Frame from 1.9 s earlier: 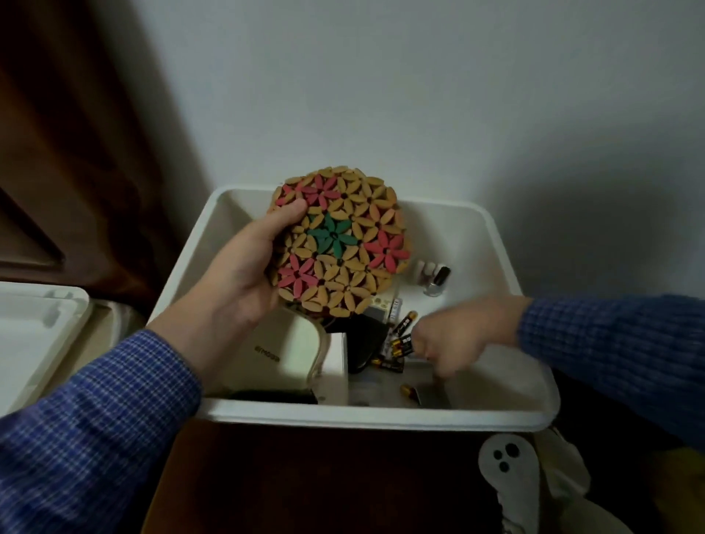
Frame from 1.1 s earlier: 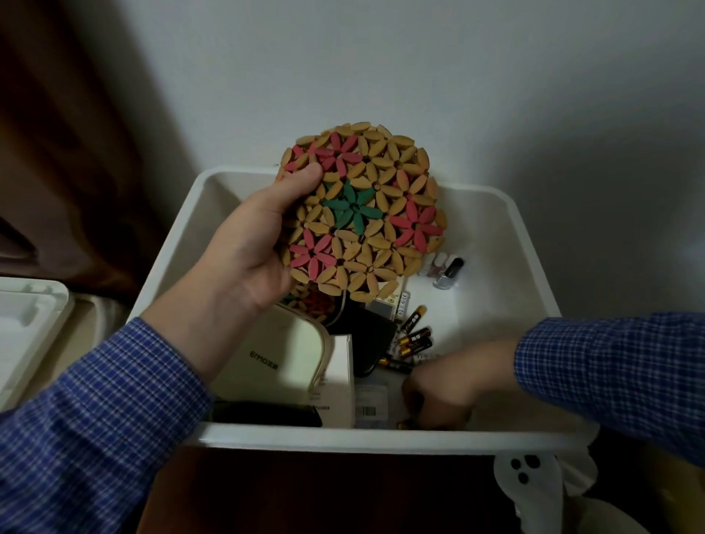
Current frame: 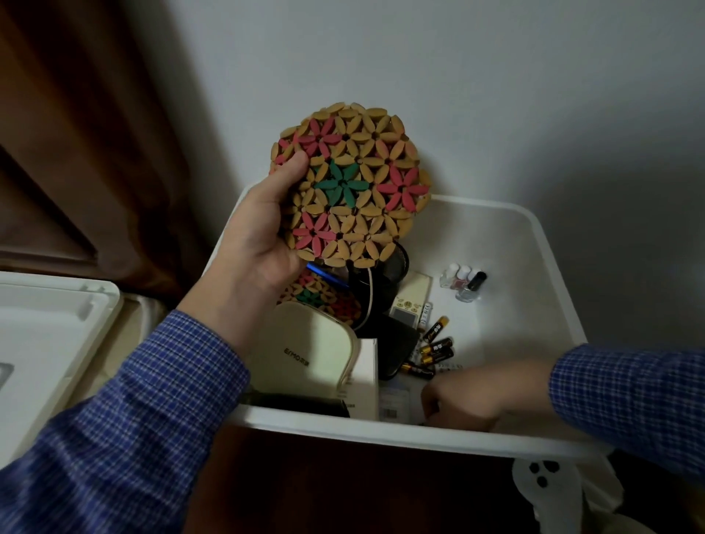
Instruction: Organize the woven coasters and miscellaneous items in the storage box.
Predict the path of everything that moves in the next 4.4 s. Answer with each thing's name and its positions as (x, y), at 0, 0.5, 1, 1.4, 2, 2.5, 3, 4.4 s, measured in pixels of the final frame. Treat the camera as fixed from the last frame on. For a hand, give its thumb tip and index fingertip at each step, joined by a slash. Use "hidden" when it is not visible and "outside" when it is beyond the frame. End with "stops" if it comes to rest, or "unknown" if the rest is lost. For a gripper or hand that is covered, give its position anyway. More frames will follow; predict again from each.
woven flower coaster: (348, 186) (298, 151) (337, 183) (353, 196) (343, 189) (340, 187) stops
bunch of black and gold batteries: (432, 349) (432, 349) (432, 349) (432, 349) (415, 364) (418, 364) (417, 375) (439, 352)
left hand: (314, 165)/(337, 167) (254, 139)/(287, 136) (300, 163)/(321, 168) (319, 172)/(337, 178) (308, 168)/(328, 171) (306, 167)/(324, 169) stops
right hand: (419, 425)/(436, 426) (388, 298)/(403, 306) (435, 282)/(430, 274) (460, 367)/(434, 333) (435, 358)/(428, 343) (434, 366)/(427, 357) (404, 388)/(399, 371) (453, 361)/(446, 359)

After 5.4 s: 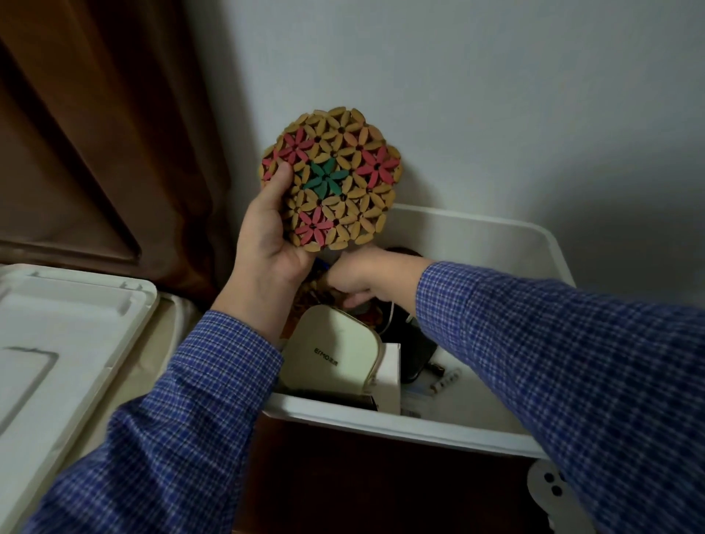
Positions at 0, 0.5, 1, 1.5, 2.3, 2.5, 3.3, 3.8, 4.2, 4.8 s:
woven flower coaster: (329, 179) (357, 195) (359, 199) (357, 198) (354, 191) (360, 196) (363, 197) (361, 197) (358, 196) (339, 179)
white battery: (451, 322) (451, 322) (451, 322) (451, 322) (451, 322) (451, 322) (451, 322) (451, 322) (455, 364) hidden
black and gold battery: (434, 369) (434, 369) (434, 369) (450, 364) hidden hidden hidden hidden hidden hidden
left hand: (297, 168)/(324, 169) (329, 182)/(346, 183) (330, 184)/(345, 186) (329, 183)/(346, 185) (324, 179)/(341, 181) (329, 182)/(348, 183) (335, 184)/(352, 184) (334, 182)/(351, 185) (331, 182)/(348, 184) (305, 168)/(333, 167)
right hand: (326, 284)/(330, 272) (451, 399)/(441, 357) (436, 370)/(435, 356) (460, 365)/(466, 369) (470, 308)/(470, 304) (452, 339)/(453, 339) (441, 346)/(443, 327) (468, 365)/(466, 360) (448, 368)/(476, 386) (338, 259)/(330, 246)

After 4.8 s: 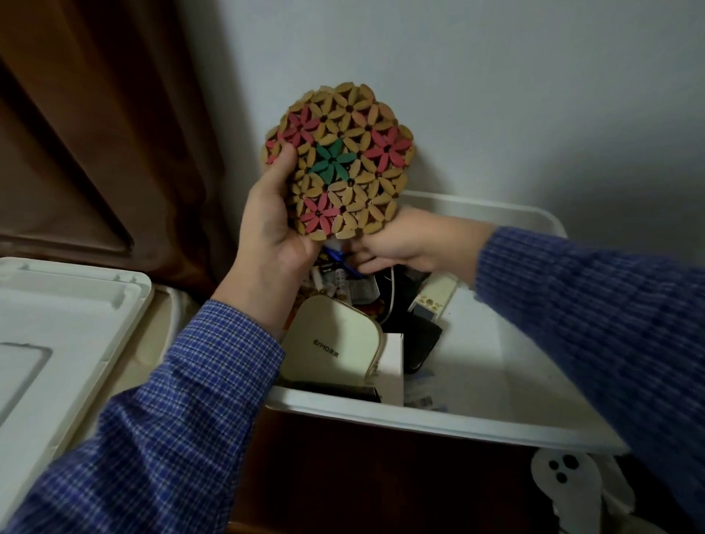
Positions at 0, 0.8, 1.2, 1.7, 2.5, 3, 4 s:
woven flower coaster: (338, 162) (510, 294) (526, 329) (513, 321) (509, 349) (514, 348) (477, 371)
small barcode packet: (423, 394) (423, 394) (423, 394) (429, 407) (340, 278) (368, 291) (368, 291)
left hand: (302, 150)/(331, 150) (486, 268)/(461, 250) (452, 374)/(438, 354) (433, 379)/(437, 376) (334, 260)/(337, 257) (488, 344)/(488, 320) (422, 381)/(433, 336)
right hand: (338, 247)/(330, 234) (522, 283)/(511, 234) (528, 300)/(489, 272) (514, 298)/(478, 262) (515, 331)/(475, 295) (529, 333)/(490, 297) (482, 350)/(449, 320)

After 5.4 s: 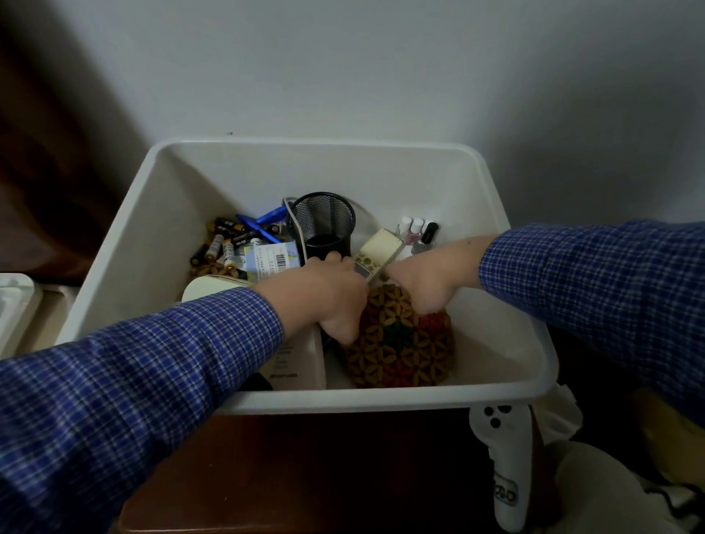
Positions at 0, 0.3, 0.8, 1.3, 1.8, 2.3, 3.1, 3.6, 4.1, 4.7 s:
woven flower coaster: (399, 336) (401, 335) (401, 336) (401, 348) stops
woven flower coaster: (214, 276) (214, 276) (214, 276) (214, 276) (214, 276) (198, 282) (219, 258) (245, 177) (417, 255) (441, 301)
left hand: (353, 335)/(346, 309) (352, 337)/(347, 306) (352, 342)/(348, 302) (351, 349)/(352, 313) (232, 214)/(233, 218) (125, 243)/(165, 218) (127, 235)/(118, 152) (103, 81)/(160, 131) (374, 234)/(375, 200) (370, 342)/(380, 286)
right hand: (418, 304)/(410, 298) (414, 303)/(413, 304) (406, 306)/(386, 297) (407, 312)/(389, 306) (333, 217)/(314, 215) (197, 278)/(216, 270) (186, 218)/(201, 217) (248, 103)/(257, 130) (426, 215)/(416, 199) (435, 246)/(413, 248)

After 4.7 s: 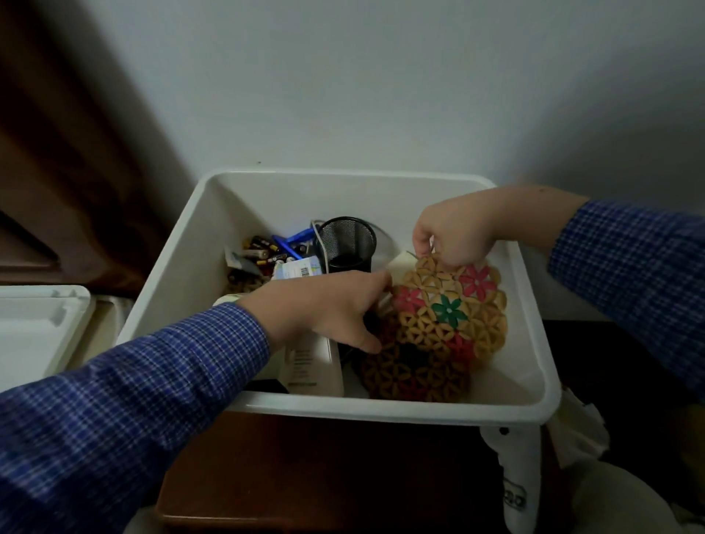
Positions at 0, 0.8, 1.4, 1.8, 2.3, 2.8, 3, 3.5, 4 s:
woven flower coaster: (447, 310) (410, 352) (412, 355) (414, 359) (412, 358) (388, 369) stops
cream square case: (256, 347) (256, 347) (256, 347) (256, 347) (256, 347) (256, 347) (256, 347) (245, 339) (375, 251)
left hand: (382, 349)/(391, 297) (368, 345)/(372, 317) (376, 342)/(371, 319) (370, 344)/(369, 323) (370, 343)/(363, 326) (302, 264)/(317, 258) (240, 309)/(266, 281) (228, 319)/(252, 293) (336, 235)/(343, 229)
right hand: (442, 260)/(421, 261) (404, 311)/(411, 310) (424, 312)/(428, 321) (420, 317)/(425, 326) (421, 319)/(422, 324) (408, 285)/(405, 289) (328, 282)/(322, 283) (253, 319)/(262, 300) (389, 198)/(374, 180)

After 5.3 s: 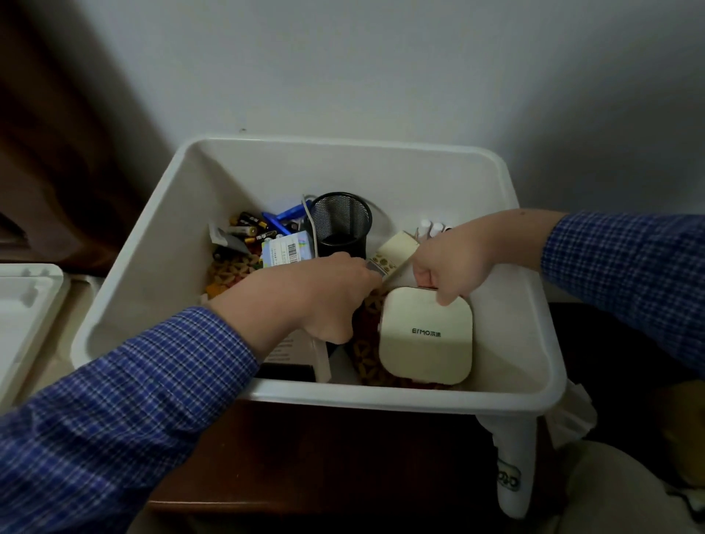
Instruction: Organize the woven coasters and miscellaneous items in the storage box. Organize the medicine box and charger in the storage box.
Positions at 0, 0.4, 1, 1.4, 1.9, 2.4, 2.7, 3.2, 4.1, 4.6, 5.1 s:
cream square case: (425, 335) (424, 336) (427, 349) stops
white medicine box: (297, 352) (297, 352) (297, 352) (297, 352) (297, 352) (297, 352) (297, 352) (297, 352) (297, 352) (244, 350) (179, 316)
left hand: (352, 329)/(378, 289) (361, 331)/(358, 304) (355, 332)/(357, 304) (351, 330)/(354, 308) (356, 334)/(358, 303) (356, 332)/(354, 307) (354, 332)/(352, 308) (355, 336)/(352, 313) (262, 319)/(263, 299) (274, 340)/(297, 306) (189, 313)/(209, 293)
right hand: (441, 296)/(448, 293) (428, 305)/(431, 297) (416, 319)/(416, 313) (424, 308)/(431, 298) (422, 297)/(396, 288) (403, 299)/(405, 295) (402, 304)/(405, 300) (404, 297)/(414, 303) (416, 343)/(412, 310) (420, 346)/(396, 304) (314, 349)/(293, 309)

